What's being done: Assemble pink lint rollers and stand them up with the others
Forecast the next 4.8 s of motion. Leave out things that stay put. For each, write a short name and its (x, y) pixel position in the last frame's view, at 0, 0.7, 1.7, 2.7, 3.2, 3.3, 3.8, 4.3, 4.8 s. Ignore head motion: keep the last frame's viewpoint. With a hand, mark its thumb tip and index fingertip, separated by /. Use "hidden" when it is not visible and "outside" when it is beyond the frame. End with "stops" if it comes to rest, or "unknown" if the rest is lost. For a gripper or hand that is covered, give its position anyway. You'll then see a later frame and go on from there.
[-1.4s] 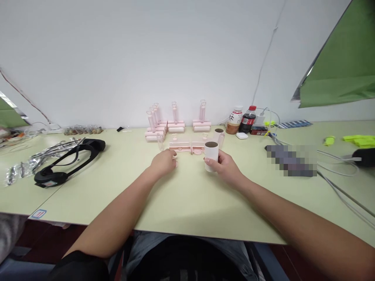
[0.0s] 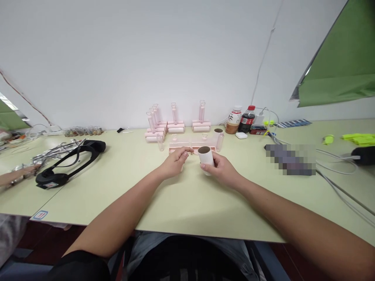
white lint paper roll: (206, 159) (203, 165) (203, 163) (210, 170) (205, 166) (205, 167) (210, 169) (209, 167) (210, 166)
round pink end cap: (189, 153) (192, 157) (196, 155) (203, 157) (199, 161) (199, 161) (204, 158) (209, 153) (210, 153)
left hand: (189, 152)/(194, 153) (193, 153)/(189, 157) (188, 156)/(190, 145) (185, 166)/(195, 148) (186, 165)/(195, 145) (191, 171)/(206, 157) (181, 170)/(182, 161) (186, 165)/(187, 162) (186, 167)/(181, 167)
right hand: (201, 165)/(202, 161) (198, 172)/(198, 167) (198, 170)/(197, 164) (200, 164)/(202, 165) (198, 171)/(201, 170) (198, 172)/(198, 167) (200, 167)/(202, 164) (202, 160)/(203, 157) (203, 159)/(204, 157)

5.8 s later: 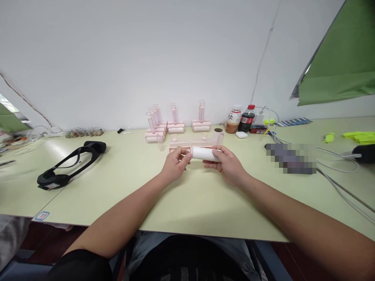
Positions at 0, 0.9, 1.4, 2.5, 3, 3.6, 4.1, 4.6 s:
white lint paper roll: (207, 154) (207, 153) (207, 154) (201, 165) (201, 166) (204, 170) (206, 169) (208, 166)
round pink end cap: (221, 155) hidden hidden (213, 160) (212, 158) hidden hidden hidden
round pink end cap: (192, 152) (192, 150) (192, 152) (189, 171) (190, 175) hidden hidden hidden
pink roller housing: (178, 149) (178, 149) (181, 149) (190, 154) (195, 156) (203, 158) (195, 165) (194, 165)
left hand: (192, 155)/(189, 157) (173, 154)/(178, 145) (172, 158)/(172, 152) (191, 153)/(190, 159) (193, 155)/(195, 162) (199, 164)/(200, 158) (201, 166)/(193, 167) (205, 170)/(193, 166)
right hand: (212, 149)/(212, 150) (215, 149)/(210, 149) (213, 149)/(211, 150) (204, 157)/(207, 157) (207, 151)/(203, 156) (205, 165)/(194, 165) (197, 171)/(203, 173) (199, 167)/(207, 171)

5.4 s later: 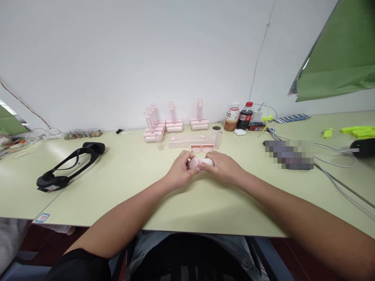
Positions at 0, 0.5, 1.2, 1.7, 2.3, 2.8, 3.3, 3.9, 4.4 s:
white lint paper roll: (207, 163) (202, 160) (202, 159) (212, 145) (211, 147) (208, 151) (207, 153) (220, 146) (234, 144)
pink roller housing: (193, 163) (192, 160) (195, 161) (206, 151) (204, 153) (202, 156) (201, 158) (214, 154) (224, 150)
clear pink roller handle: (159, 143) (159, 143) (158, 141) (180, 147) (191, 156) (189, 158) (189, 160) (202, 159) (207, 156)
left hand: (203, 167)/(195, 165) (200, 163)/(195, 154) (164, 142)/(152, 135) (182, 150)/(179, 145) (192, 161)/(193, 153) (189, 162)/(193, 154) (190, 163)/(194, 156) (208, 167)/(209, 160) (175, 134)/(174, 135)
right hand: (199, 163)/(209, 167) (198, 166)/(206, 167) (199, 166)/(201, 161) (208, 148)/(208, 154) (206, 151)/(207, 155) (203, 160)/(205, 158) (201, 162)/(202, 160) (201, 163)/(198, 161) (208, 154)/(206, 152)

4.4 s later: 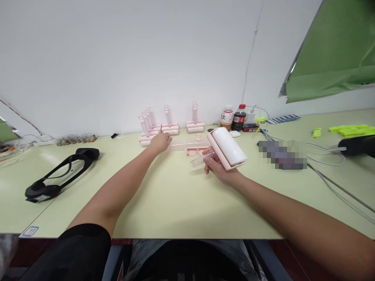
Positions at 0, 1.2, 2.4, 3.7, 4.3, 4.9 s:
white lint paper roll: (229, 146) (246, 154) (247, 153) (252, 155) (234, 142) (200, 140)
pink roller housing: (219, 152) (234, 161) (234, 159) (239, 160) (227, 153) (198, 151)
clear pink roller handle: (202, 159) (213, 162) (215, 163) (218, 163) (211, 161) (206, 162)
pink hanging loop cap: (169, 140) (194, 166) (195, 167) (197, 168) (200, 174) hidden
left hand: (171, 137)/(170, 137) (196, 165)/(188, 174) (197, 165)/(193, 174) (198, 166)/(199, 176) (176, 155)/(175, 145) (172, 154)/(168, 146)
right hand: (204, 157)/(202, 154) (206, 162)/(200, 162) (205, 163)/(201, 164) (198, 168)/(195, 166) (200, 164)/(204, 167) (199, 162)/(206, 168)

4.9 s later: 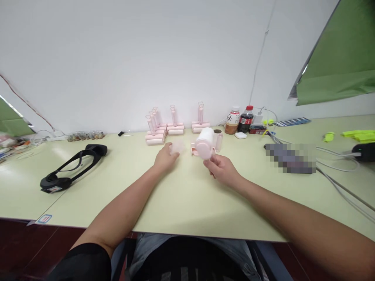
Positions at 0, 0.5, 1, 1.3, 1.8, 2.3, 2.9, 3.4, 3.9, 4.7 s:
white lint paper roll: (206, 140) (185, 151) (185, 152) (188, 153) (184, 154) (178, 149) (178, 137) (174, 136) stops
white lint paper roll: (217, 134) (217, 134) (217, 134) (217, 134) (217, 134) (217, 134) (217, 134) (217, 134) (217, 134) (237, 136)
pink roller housing: (203, 150) (191, 156) (191, 157) (192, 158) (192, 154) (185, 151) (178, 133) (175, 132) stops
clear pink roller handle: (211, 162) (201, 162) (201, 163) (201, 164) (199, 166) (196, 165) (171, 118) (171, 121) stops
pink hanging loop cap: hidden hidden hidden hidden hidden (207, 178) (168, 105) (170, 112) stops
translucent roller cover: (178, 148) (176, 146) (181, 147) (186, 152) (182, 153) (176, 149) (178, 138) (174, 137) stops
left hand: (177, 153)/(173, 145) (176, 148)/(176, 143) (180, 151)/(180, 145) (187, 155)/(187, 150) (194, 168)/(199, 160) (188, 165)/(192, 160) (175, 124)/(171, 116) (173, 126)/(170, 120) (207, 132)/(211, 130) (220, 134)/(217, 135)
right hand: (203, 162)/(211, 168) (202, 169)/(202, 170) (201, 170)/(202, 171) (201, 170)/(202, 172) (199, 171)/(198, 172) (200, 169)/(192, 160) (196, 172)/(190, 161) (193, 178)/(187, 170) (195, 174)/(190, 171) (230, 138)/(219, 131)

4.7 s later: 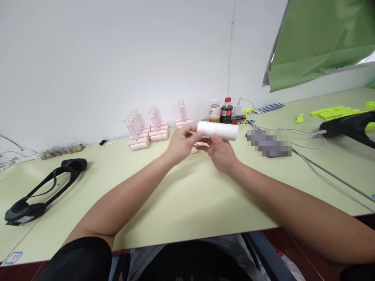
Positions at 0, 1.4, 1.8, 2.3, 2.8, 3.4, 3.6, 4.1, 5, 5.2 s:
white lint paper roll: (217, 131) (206, 144) (202, 148) (191, 161) (194, 161) (195, 155) (198, 150) (201, 155) (199, 149) (196, 151)
round pink end cap: (194, 151) (194, 151) (194, 151) (194, 151) (194, 151) (194, 151) (183, 171) (182, 171) (178, 157) (178, 156)
round pink end cap: hidden hidden (179, 154) (176, 151) (184, 155) (188, 146) (193, 141) (198, 142) (210, 143) (209, 148)
left hand: (201, 131)/(199, 132) (195, 174)/(201, 166) (178, 153)/(183, 152) (177, 151)/(176, 152) (184, 157)/(187, 152) (185, 164)/(185, 149) (187, 171)/(186, 165) (189, 175)/(182, 173) (184, 158)/(174, 160) (182, 153)/(174, 155)
right hand: (209, 134)/(200, 128) (195, 149)/(197, 148) (193, 154)/(195, 152) (186, 172)/(190, 169) (186, 170)/(189, 168) (188, 162)/(190, 158) (190, 155)/(196, 157) (194, 153)/(196, 140) (200, 144)/(203, 139) (201, 146)/(200, 145)

